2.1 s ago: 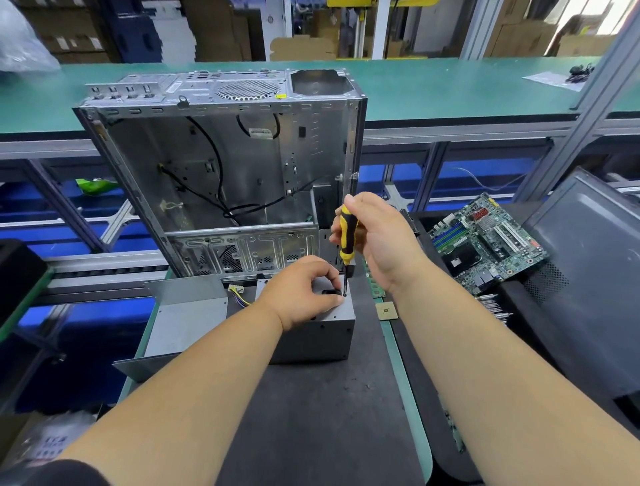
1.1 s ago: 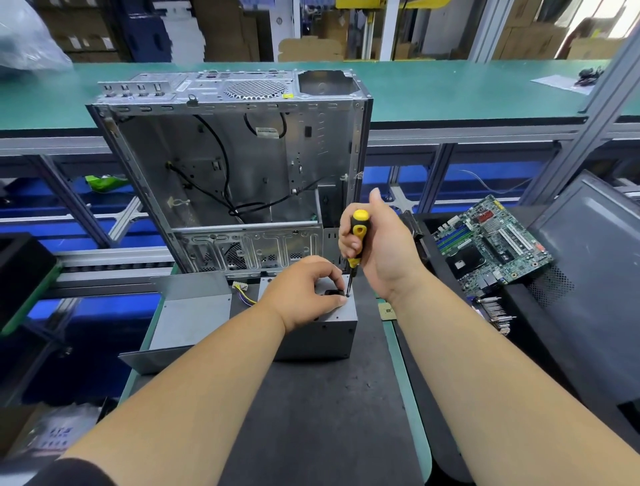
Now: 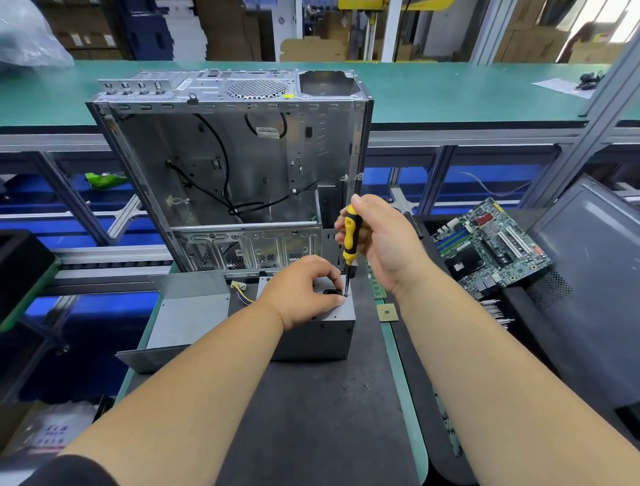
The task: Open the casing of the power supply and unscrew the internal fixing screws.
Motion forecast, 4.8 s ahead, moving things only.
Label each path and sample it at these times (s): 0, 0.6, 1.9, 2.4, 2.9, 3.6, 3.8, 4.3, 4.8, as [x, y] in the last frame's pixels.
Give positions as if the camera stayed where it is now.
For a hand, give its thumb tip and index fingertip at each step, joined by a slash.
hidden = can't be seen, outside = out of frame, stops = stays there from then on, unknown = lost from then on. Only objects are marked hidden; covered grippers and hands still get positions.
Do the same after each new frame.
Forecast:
right hand: [352, 200]/[344, 218] [356, 207]/[346, 221] [353, 211]/[350, 228] [371, 199]/[341, 225] [359, 200]/[341, 222] [365, 199]/[343, 223] [368, 196]/[341, 227] [368, 200]/[342, 228] [361, 199]/[347, 220]

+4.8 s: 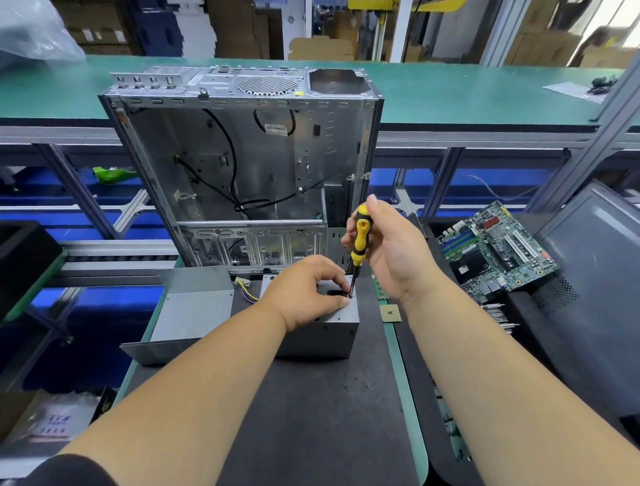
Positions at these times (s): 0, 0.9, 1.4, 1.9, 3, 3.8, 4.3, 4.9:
right hand: [368, 198]/[353, 219] [385, 193]/[350, 228] [379, 195]/[352, 224] [370, 200]/[362, 220] [373, 197]/[355, 218] [372, 197]/[350, 210] [363, 196]/[351, 211] [363, 196]/[358, 213]

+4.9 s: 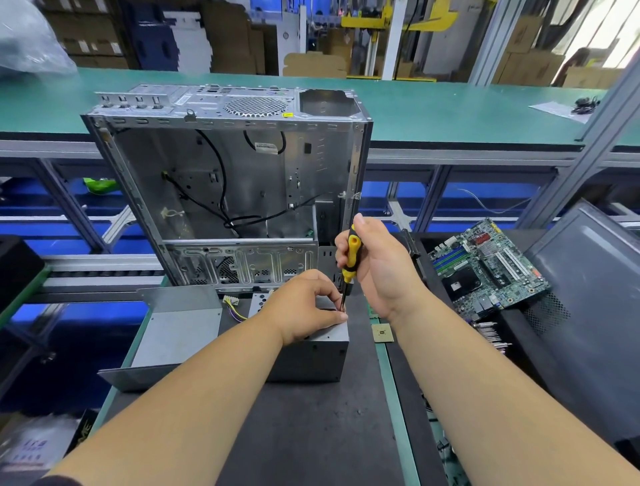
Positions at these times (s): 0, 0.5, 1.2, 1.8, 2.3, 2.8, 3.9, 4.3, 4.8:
yellow and black screwdriver: [351, 264] [351, 265] [352, 265] [365, 267] [384, 263] [469, 263] [481, 278] [418, 267] [359, 277]
left hand: [348, 316]/[340, 311] [348, 316]/[340, 313] [346, 315]/[342, 313] [347, 317]/[342, 314] [343, 303]/[341, 305] [413, 308]/[418, 311] [429, 327]/[438, 326] [343, 310]/[351, 304] [304, 314]/[318, 309]
right hand: [353, 219]/[348, 235] [366, 213]/[337, 241] [369, 217]/[334, 242] [356, 248]/[366, 263] [382, 245]/[387, 260] [488, 248]/[483, 255] [495, 263]/[494, 270] [431, 250]/[429, 259] [363, 258]/[365, 271]

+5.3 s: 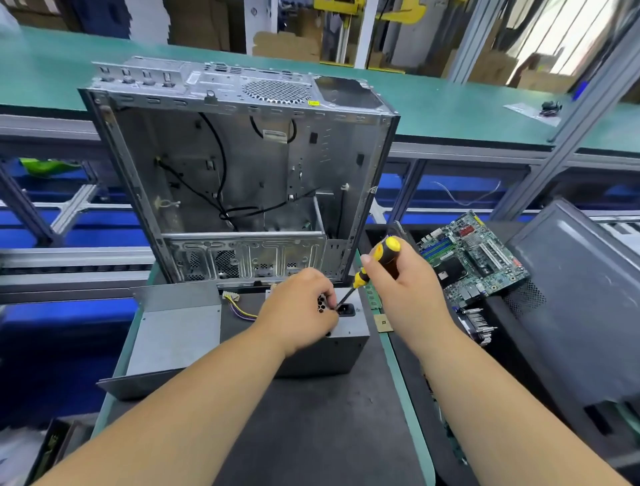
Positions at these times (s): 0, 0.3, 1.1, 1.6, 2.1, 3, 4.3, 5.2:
yellow and black screwdriver: [367, 273] [355, 271] [344, 267] [344, 265] stops
right hand: [365, 256]/[373, 271] [350, 255]/[361, 269] [343, 239]/[344, 241] [356, 226]/[351, 231] [359, 221]/[340, 232] [353, 216]/[346, 233] [352, 215]/[351, 234] [361, 213]/[338, 230]

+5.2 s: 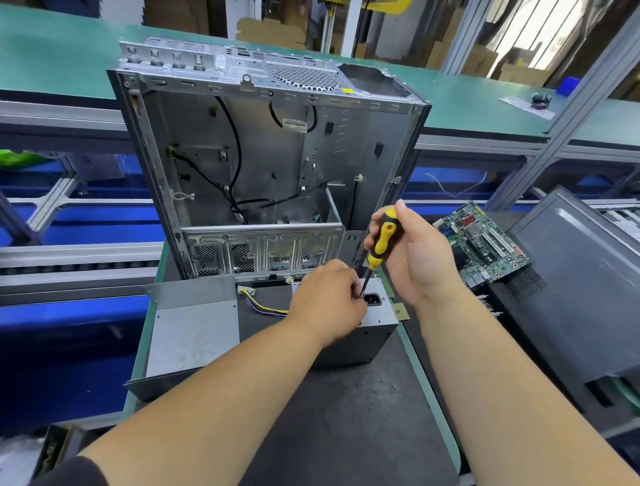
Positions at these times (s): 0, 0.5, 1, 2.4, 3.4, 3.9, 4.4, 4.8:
right hand: [395, 203]/[372, 221] [388, 206]/[382, 225] [389, 206]/[374, 228] [392, 200]/[375, 225] [391, 205]/[383, 221] [398, 199]/[371, 225] [413, 204]/[377, 220] [396, 209]/[378, 219]

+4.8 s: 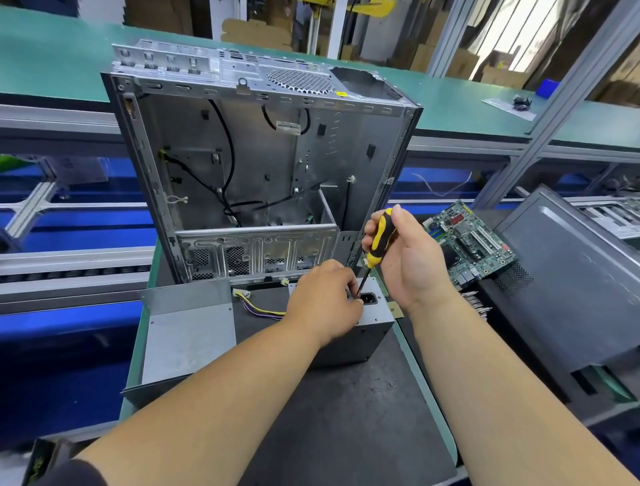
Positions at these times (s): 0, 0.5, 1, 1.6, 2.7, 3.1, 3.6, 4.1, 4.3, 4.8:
left hand: [356, 297]/[355, 294] [357, 305]/[357, 298] [356, 304]/[355, 299] [355, 306]/[358, 296] [339, 292]/[357, 277] [352, 299]/[351, 289] [354, 294]/[347, 297] [352, 295]/[347, 302] [351, 294]/[338, 297] [348, 294]/[341, 297]
right hand: [391, 210]/[374, 220] [395, 211]/[387, 224] [397, 203]/[375, 223] [391, 205]/[366, 232] [388, 207]/[377, 227] [395, 202]/[372, 222] [386, 210]/[370, 229] [383, 212]/[377, 229] [387, 212]/[375, 228] [377, 218]/[378, 232]

